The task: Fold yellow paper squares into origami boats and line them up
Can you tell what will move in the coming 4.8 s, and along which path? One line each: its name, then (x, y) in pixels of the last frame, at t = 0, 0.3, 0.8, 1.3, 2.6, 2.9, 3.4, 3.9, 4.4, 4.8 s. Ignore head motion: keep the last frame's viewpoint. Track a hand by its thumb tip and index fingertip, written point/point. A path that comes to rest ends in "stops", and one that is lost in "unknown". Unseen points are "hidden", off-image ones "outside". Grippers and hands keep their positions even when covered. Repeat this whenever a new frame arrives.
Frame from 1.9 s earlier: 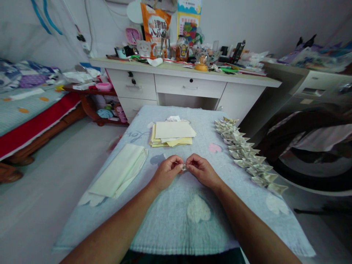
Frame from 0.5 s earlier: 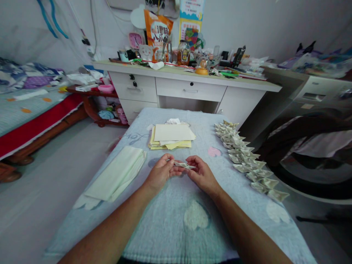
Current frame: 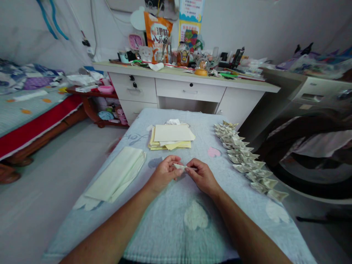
left hand: (183, 170)/(180, 162) (183, 171)/(181, 171) (181, 169)/(179, 169) (182, 170)/(181, 169) (182, 169)/(179, 173) (182, 169)/(179, 173) (183, 174)/(188, 165) stops

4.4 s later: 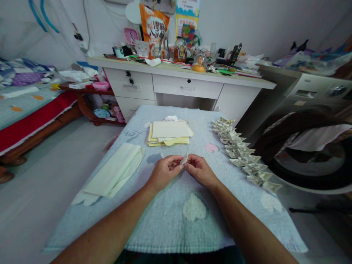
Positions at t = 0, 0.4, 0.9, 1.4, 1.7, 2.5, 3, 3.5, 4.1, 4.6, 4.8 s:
pale yellow origami boat: (184, 161) (186, 163) (185, 162) (182, 160) (184, 162) (183, 159) (183, 159) (236, 146) (243, 149) stops
left hand: (183, 166)/(184, 159) (182, 165)/(185, 159) (182, 164)/(182, 161) (180, 162)/(178, 160) (182, 165)/(176, 156) (174, 158)/(176, 156) (175, 159)/(177, 156) (174, 160)/(176, 155) (175, 161)/(177, 156) (174, 160)/(176, 157) (170, 158)/(174, 155)
right hand: (183, 165)/(186, 167) (187, 161)/(187, 166) (185, 161)/(189, 161) (185, 166)/(181, 163) (187, 166)/(186, 166) (189, 163)/(192, 158) (194, 159)/(190, 162) (232, 145)/(230, 144) (242, 147)/(240, 146) (234, 143)/(233, 140) (213, 147)/(210, 146)

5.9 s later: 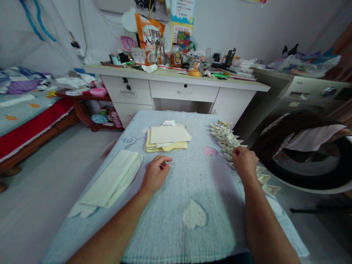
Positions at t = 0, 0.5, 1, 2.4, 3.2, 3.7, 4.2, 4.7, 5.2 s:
pale yellow origami boat: (233, 154) (180, 162) (177, 164) (181, 169) (181, 166) stops
left hand: (170, 164)/(173, 161) (178, 164)/(178, 160) (177, 164)/(175, 159) (182, 172)/(178, 171) (182, 171)/(180, 167) (181, 170)/(180, 166) (181, 173)/(179, 167) (180, 170)/(181, 166) (179, 169)/(180, 166)
right hand: (235, 153)/(233, 154) (192, 165)/(190, 166) (183, 174)/(182, 171) (188, 171)/(181, 170) (185, 174)/(180, 168) (183, 171)/(181, 171) (185, 172)/(183, 172) (183, 172)/(181, 173) (182, 173)/(180, 168)

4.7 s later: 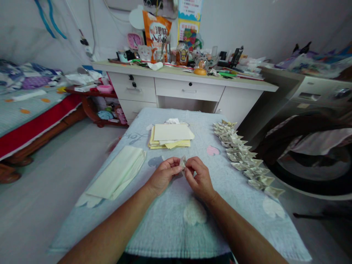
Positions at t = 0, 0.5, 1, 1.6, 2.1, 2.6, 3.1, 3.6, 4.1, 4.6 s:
pale yellow origami boat: (183, 163) (183, 163) (183, 163) (182, 163) (182, 160) (242, 156) (247, 158) (249, 156) hidden hidden
left hand: (183, 168)/(183, 163) (182, 167)/(182, 163) (183, 168)/(183, 164) (180, 164)/(180, 159) (180, 164)/(180, 157) (179, 164)/(180, 158) (178, 164)/(179, 159) (178, 164)/(178, 159) (173, 160)/(173, 156) (167, 154)/(162, 143)
right hand: (186, 170)/(184, 171) (184, 170)/(183, 165) (186, 169)/(183, 167) (186, 172)/(189, 167) (189, 170)/(185, 169) (240, 150)/(238, 150) (243, 152)/(240, 151) (246, 153)/(246, 148) (204, 157)/(201, 155) (178, 152)/(174, 150)

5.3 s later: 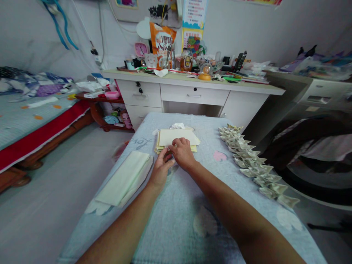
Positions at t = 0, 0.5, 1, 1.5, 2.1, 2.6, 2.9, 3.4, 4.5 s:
creased pale yellow paper square: (178, 137) (178, 137) (178, 138) (177, 140) (197, 170) (190, 171) (189, 171) (191, 162) (192, 165)
left hand: (174, 160)/(169, 148) (175, 160)/(169, 148) (175, 161)/(166, 148) (175, 162)/(171, 149) (183, 171)/(179, 152) (183, 167)/(180, 160) (180, 167)/(177, 155) (180, 170)/(184, 163) (189, 174)/(187, 163)
right hand: (170, 150)/(169, 150) (169, 149)/(171, 152) (174, 146)/(173, 146) (176, 147)/(173, 148) (212, 152)/(212, 153) (206, 165)/(205, 153) (204, 174)/(201, 168) (204, 170)/(203, 170) (202, 171)/(198, 162)

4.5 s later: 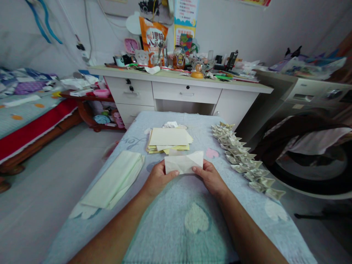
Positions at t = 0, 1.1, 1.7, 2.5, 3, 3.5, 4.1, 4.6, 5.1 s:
creased pale yellow paper square: (184, 163) (183, 167) (182, 167) (181, 169) stops
left hand: (180, 172)/(179, 161) (177, 167)/(176, 157) (174, 163)/(176, 159) (170, 161)/(172, 165) stops
right hand: (193, 168)/(189, 160) (191, 168)/(186, 164) (192, 166)/(187, 162) (190, 168)/(186, 164) (190, 168)/(186, 165) (190, 169)/(186, 166) (189, 169)/(185, 167) (191, 166)/(187, 162) (191, 167)/(186, 162)

